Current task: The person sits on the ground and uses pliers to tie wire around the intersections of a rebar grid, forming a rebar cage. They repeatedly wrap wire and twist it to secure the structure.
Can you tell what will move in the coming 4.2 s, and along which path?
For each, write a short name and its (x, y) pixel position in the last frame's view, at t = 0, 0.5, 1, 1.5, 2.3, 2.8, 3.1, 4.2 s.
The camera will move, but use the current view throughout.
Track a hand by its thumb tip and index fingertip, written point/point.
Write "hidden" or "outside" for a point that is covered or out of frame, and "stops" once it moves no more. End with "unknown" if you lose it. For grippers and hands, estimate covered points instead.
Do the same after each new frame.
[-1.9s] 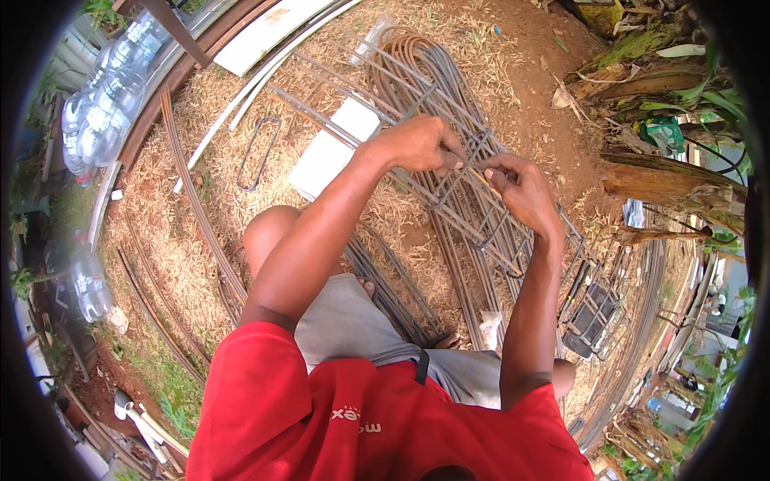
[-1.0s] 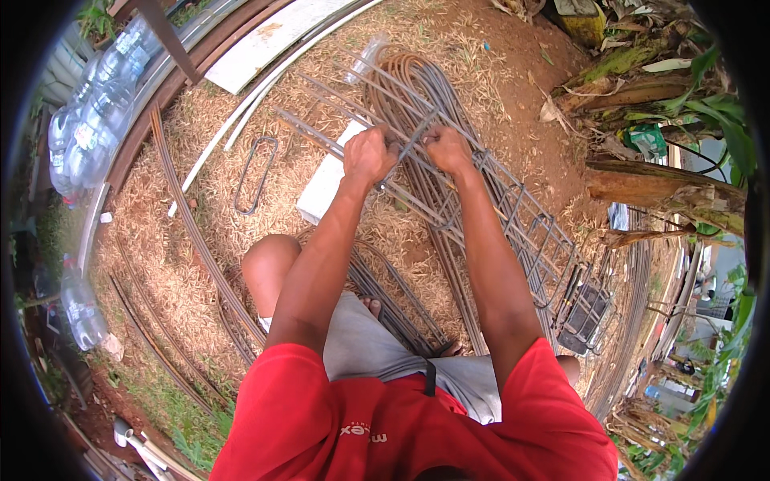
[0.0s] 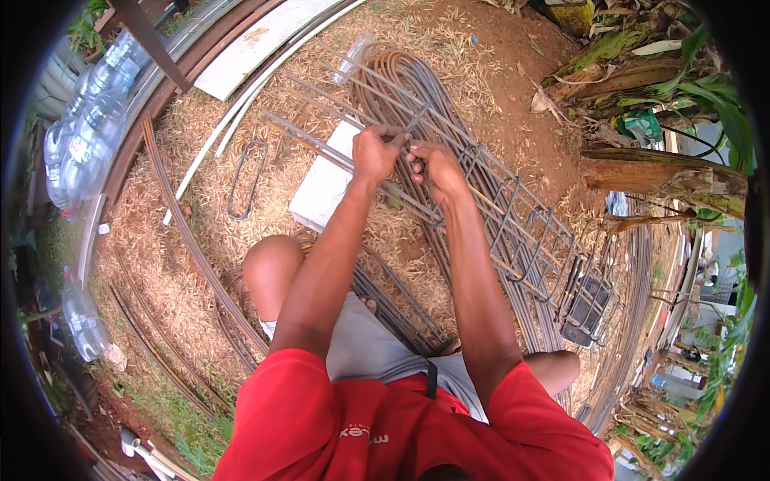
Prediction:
black-handled pliers: (570, 286) (570, 286) (570, 286) (570, 286) (570, 275) (578, 266) (563, 249) (434, 119)
thin piece of tie wire: (405, 146) (399, 132) (402, 129) (376, 130) (360, 129) (367, 126) (384, 133) (395, 133)
left hand: (402, 138)/(397, 132) (401, 140)/(397, 132) (401, 123)/(391, 124) (372, 122)/(369, 123) (376, 135)/(374, 131) (382, 132)/(379, 128) (389, 137)/(385, 129) (394, 136)/(389, 129)
right hand: (413, 146)/(406, 145) (401, 128)/(407, 125) (408, 139)/(413, 137) (391, 136)/(394, 139) (559, 284)/(572, 275) (564, 276)/(575, 275) (561, 240)/(556, 232) (446, 127)/(450, 78)

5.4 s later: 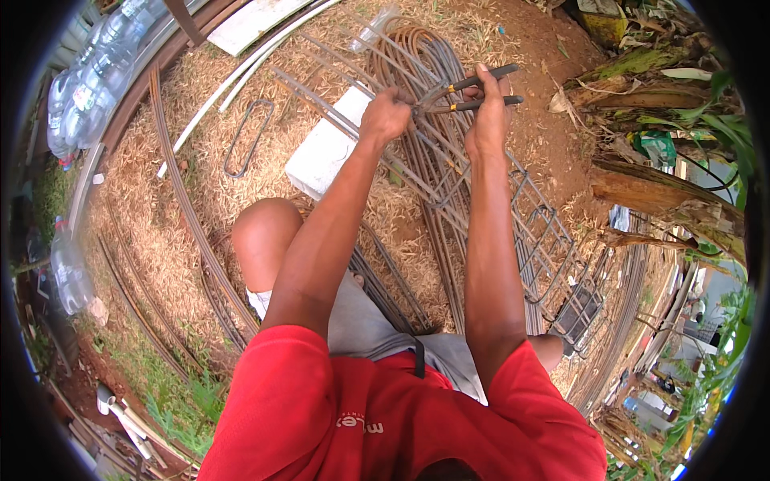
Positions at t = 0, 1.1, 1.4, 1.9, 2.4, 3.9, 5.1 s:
black-handled pliers: (461, 95) (483, 100) (479, 103) (469, 89) (481, 92) (470, 89) (514, 192)
left hand: (403, 110)/(408, 104) (453, 124)/(457, 89) (468, 121)/(466, 92) (467, 117)/(462, 101) (488, 100)/(487, 90) (480, 96)/(474, 78) (489, 204)/(495, 195)
right hand: (473, 77)/(480, 70) (509, 88)/(493, 95) (502, 80)/(500, 98) (536, 59)/(523, 71) (539, 72)/(527, 76) (540, 53)/(508, 58) (552, 215)/(558, 198)

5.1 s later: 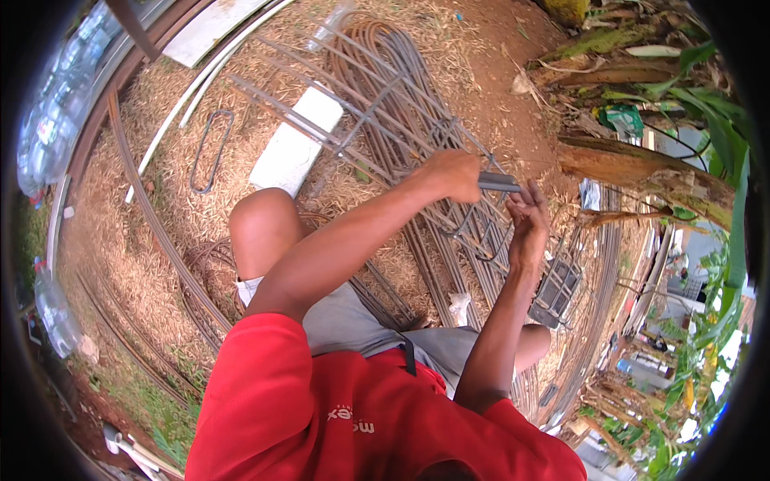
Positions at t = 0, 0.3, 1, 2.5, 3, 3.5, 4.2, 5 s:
black-handled pliers: (484, 180) (473, 205) (501, 236) (517, 193) (513, 189) (520, 205) (520, 206) (504, 226)
left hand: (459, 193)/(464, 183) (451, 212)/(454, 197) (492, 241)/(503, 228) (517, 210)/(513, 196) (519, 215)/(514, 196) (517, 225)/(513, 210) (513, 224)/(509, 215) (502, 245)/(499, 228)
right hand: (523, 198)/(528, 180) (484, 210)/(501, 178) (551, 226)/(536, 237) (526, 258)/(517, 258) (539, 278)/(522, 283) (568, 251)/(553, 249) (565, 260)/(553, 259) (541, 275)/(526, 276)

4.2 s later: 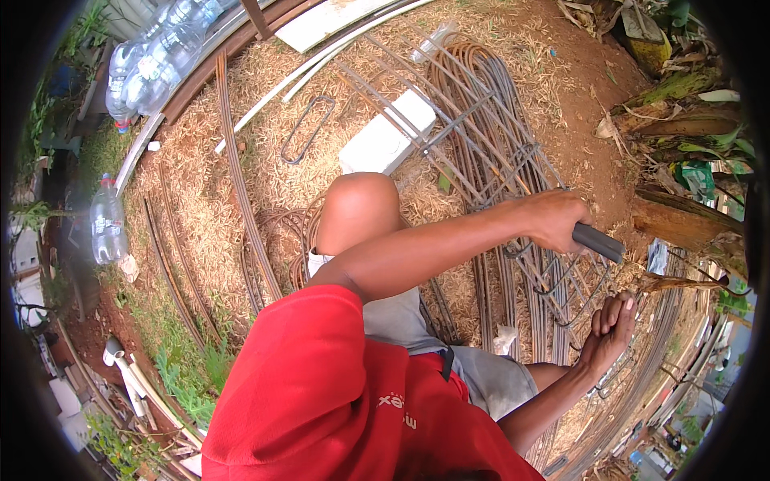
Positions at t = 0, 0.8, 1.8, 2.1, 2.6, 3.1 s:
black-handled pliers: (584, 234) (565, 253) (547, 242) (547, 241) (539, 176) (556, 251)
left hand: (574, 252)/(572, 242) (560, 272)/(560, 255) (544, 266)/(544, 264) (540, 265)/(542, 261) (564, 176)/(563, 153) (567, 267)/(557, 263)
right hand: (617, 302)/(605, 298) (591, 314)/(576, 312) (599, 320)/(596, 314) (605, 323)/(604, 317) (604, 350)/(597, 348) (624, 357)/(615, 350)

